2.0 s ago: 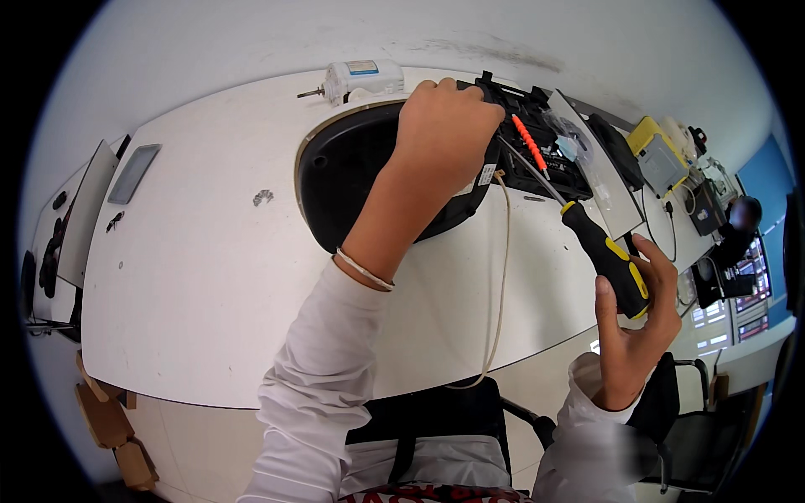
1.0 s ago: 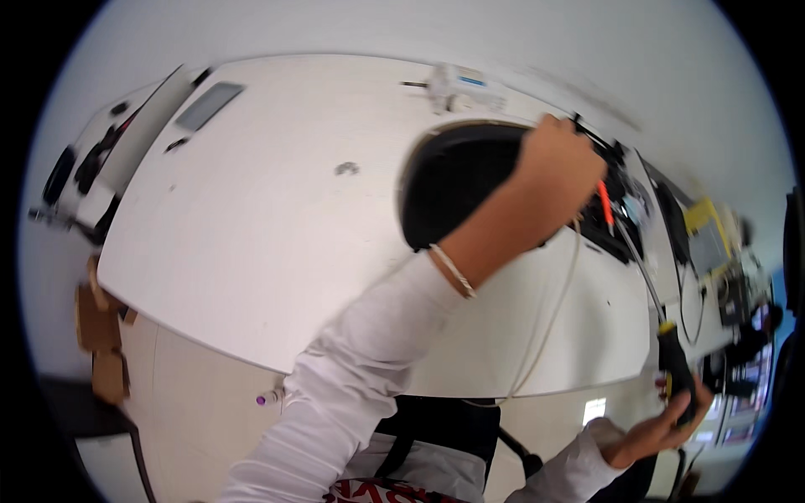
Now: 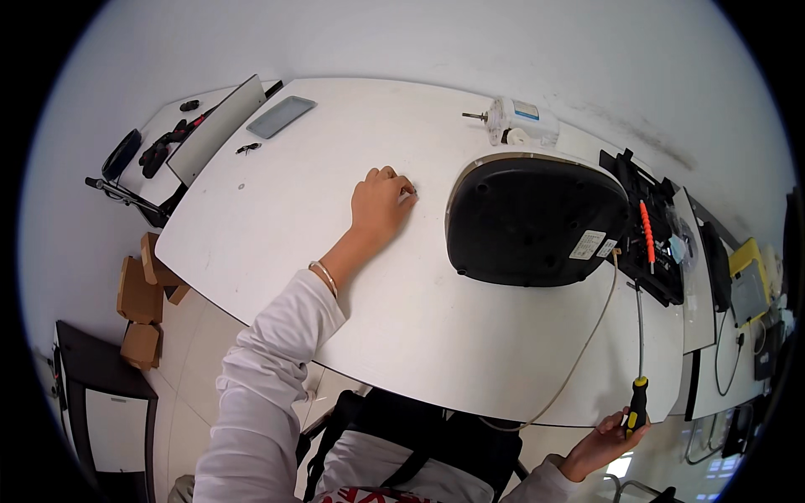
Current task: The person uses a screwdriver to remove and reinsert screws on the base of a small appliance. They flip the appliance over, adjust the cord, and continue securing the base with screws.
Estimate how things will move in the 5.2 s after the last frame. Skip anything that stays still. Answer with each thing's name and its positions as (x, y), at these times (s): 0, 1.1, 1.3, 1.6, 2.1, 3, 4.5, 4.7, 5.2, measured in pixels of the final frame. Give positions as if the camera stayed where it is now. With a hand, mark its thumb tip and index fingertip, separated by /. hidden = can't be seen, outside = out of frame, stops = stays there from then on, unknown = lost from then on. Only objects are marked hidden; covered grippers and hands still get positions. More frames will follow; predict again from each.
black and yellow screwdriver: (640, 384) (597, 423) (603, 427) (598, 417) (599, 415) (603, 415) (597, 370) (595, 364) (598, 355)
small appliance with black base: (535, 220) (535, 220) (535, 220) (535, 220) (535, 220) (535, 220) (491, 182) (493, 182) (482, 179)
small silver screw: hidden (551, 323) (572, 329) (571, 335) (561, 330) (573, 341) (599, 290) (600, 290) hidden
left hand: (410, 196)/(409, 193) (545, 320)/(551, 312) (569, 330)/(567, 320) (570, 337)/(568, 325) (563, 329)/(559, 322) (544, 332)/(545, 325) (454, 259)/(436, 208) (453, 255)/(438, 210) (445, 251)/(432, 205)
right hand: (649, 426)/(639, 408) (636, 456)/(633, 426) (639, 458)/(636, 429) (633, 453)/(632, 424) (633, 455)/(631, 425) (631, 455)/(641, 428) (576, 412)/(613, 417) (571, 407)/(609, 411) (566, 399)/(606, 400)

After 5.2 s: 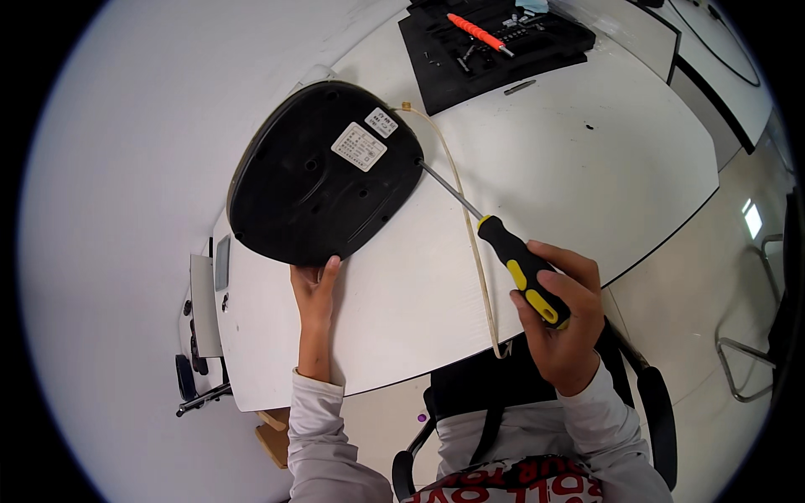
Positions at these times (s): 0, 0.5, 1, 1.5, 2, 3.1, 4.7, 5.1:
black and yellow screwdriver: (488, 225) (478, 224) (481, 209) (511, 190) (519, 181) (496, 189) (487, 187) (502, 180)
small appliance with black base: (324, 172) (327, 169) (334, 161) (353, 159) (349, 159) (345, 162) stops
left hand: (337, 255)/(306, 235) (339, 255)/(307, 233) (351, 249)/(319, 227) (365, 248)/(333, 220) (363, 250)/(335, 221) stops
right hand: (511, 296)/(543, 272) (507, 307)/(543, 255) (532, 274)/(558, 230) (570, 252)/(565, 207) (574, 236)/(576, 201) (546, 252)/(554, 197) (548, 244)/(540, 171) (557, 230)/(560, 157)

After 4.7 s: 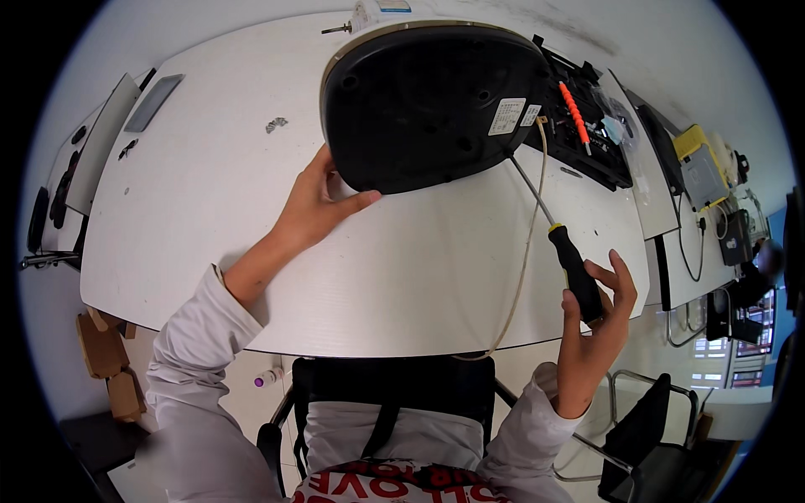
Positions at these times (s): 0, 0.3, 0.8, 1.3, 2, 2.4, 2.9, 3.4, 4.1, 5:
black and yellow screwdriver: (556, 230) (560, 231) (566, 231) (565, 230) (561, 235) (560, 235) (565, 267) (553, 266) (538, 301) (537, 307)
left hand: (376, 195)/(362, 145) (379, 196)/(364, 147) (373, 196)/(354, 155) (257, 138)/(255, 125) (272, 136)/(266, 129) (272, 136)/(267, 133) (252, 146)/(255, 140) (264, 131)/(270, 125) (427, 167)/(446, 152) (434, 181)/(454, 157)
right hand: (568, 292)/(610, 252) (576, 286)/(613, 249) (587, 297)/(624, 266) (596, 287)/(620, 267) (605, 285)/(600, 270) (608, 284)/(594, 271) (621, 311)/(607, 295) (599, 328)/(578, 301) (587, 348)/(580, 321) (584, 354)/(584, 330)

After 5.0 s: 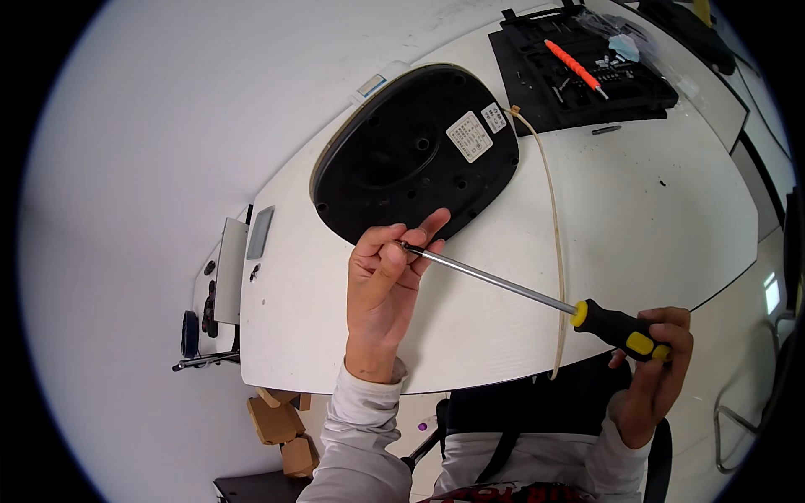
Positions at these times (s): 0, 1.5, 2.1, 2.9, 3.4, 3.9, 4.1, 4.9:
black and yellow screwdriver: (582, 314) (607, 285) (572, 235) (532, 208) (490, 196) (445, 187) (438, 194) (422, 189)
small silver screw: (399, 244) (453, 176) (424, 133) (386, 121) (360, 126) hidden hidden hidden
left hand: (388, 253)/(397, 227) (336, 177)/(317, 151) (336, 175)/(321, 152) (336, 176)/(323, 152) (345, 174)/(327, 151) stops
right hand: (652, 358)/(652, 326) (643, 353)/(672, 322) (615, 320)/(655, 286) (579, 299)/(622, 262) (545, 293)/(586, 257) (525, 284)/(536, 246) (535, 304)/(535, 241) (506, 293)/(503, 213)

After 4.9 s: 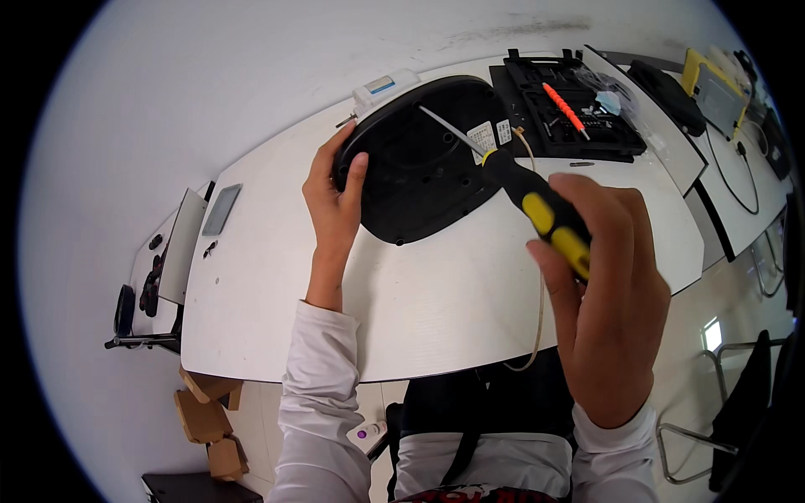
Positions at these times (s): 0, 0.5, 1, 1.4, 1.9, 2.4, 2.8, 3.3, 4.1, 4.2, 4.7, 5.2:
black and yellow screwdriver: (493, 160) (507, 155) (506, 147) (497, 158) (492, 156) (476, 156) (495, 169) (504, 159) (467, 147) (493, 130) (490, 148) (495, 148)
left hand: (363, 151)/(352, 126) (366, 150)/(353, 125) (366, 147)/(356, 123) (371, 144)/(359, 119) (378, 145)/(363, 119) (374, 145)/(361, 119) (374, 145)/(363, 120) (374, 148)/(362, 122) (374, 143)/(360, 123) (371, 144)/(359, 123) (374, 139)/(358, 120) (415, 110)/(375, 102)
right hand: (540, 251)/(558, 184) (564, 222)/(579, 170) (574, 210)/(582, 147) (550, 237)/(566, 161) (569, 223)/(570, 163) (551, 240)/(566, 166) (548, 230)/(563, 152) (578, 234)/(561, 177) (546, 213)/(570, 127) (577, 195)/(589, 150) (544, 229)/(589, 183) (534, 223)/(555, 179)

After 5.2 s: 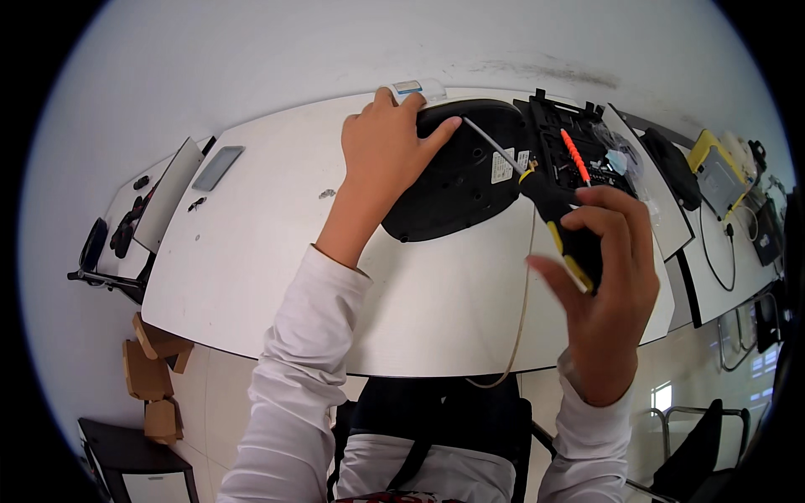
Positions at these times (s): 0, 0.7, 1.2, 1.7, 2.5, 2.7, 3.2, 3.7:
black and yellow screwdriver: (528, 180) (533, 175) (529, 169) (526, 174) (530, 172) (532, 176) (568, 200) (625, 282)
left hand: (450, 124)/(414, 105) (447, 119)/(416, 113) (447, 116)/(414, 112) (449, 118)/(415, 112) (439, 125)/(442, 98) (424, 131)/(433, 97) (311, 198)/(312, 185) (319, 202)/(315, 198)
right hand: (543, 252)/(574, 218) (572, 257)/(581, 211) (555, 264)/(581, 199) (544, 257)/(574, 212) (551, 230)/(586, 219) (556, 230)/(585, 223) (630, 272)/(640, 253) (666, 351)/(658, 319)

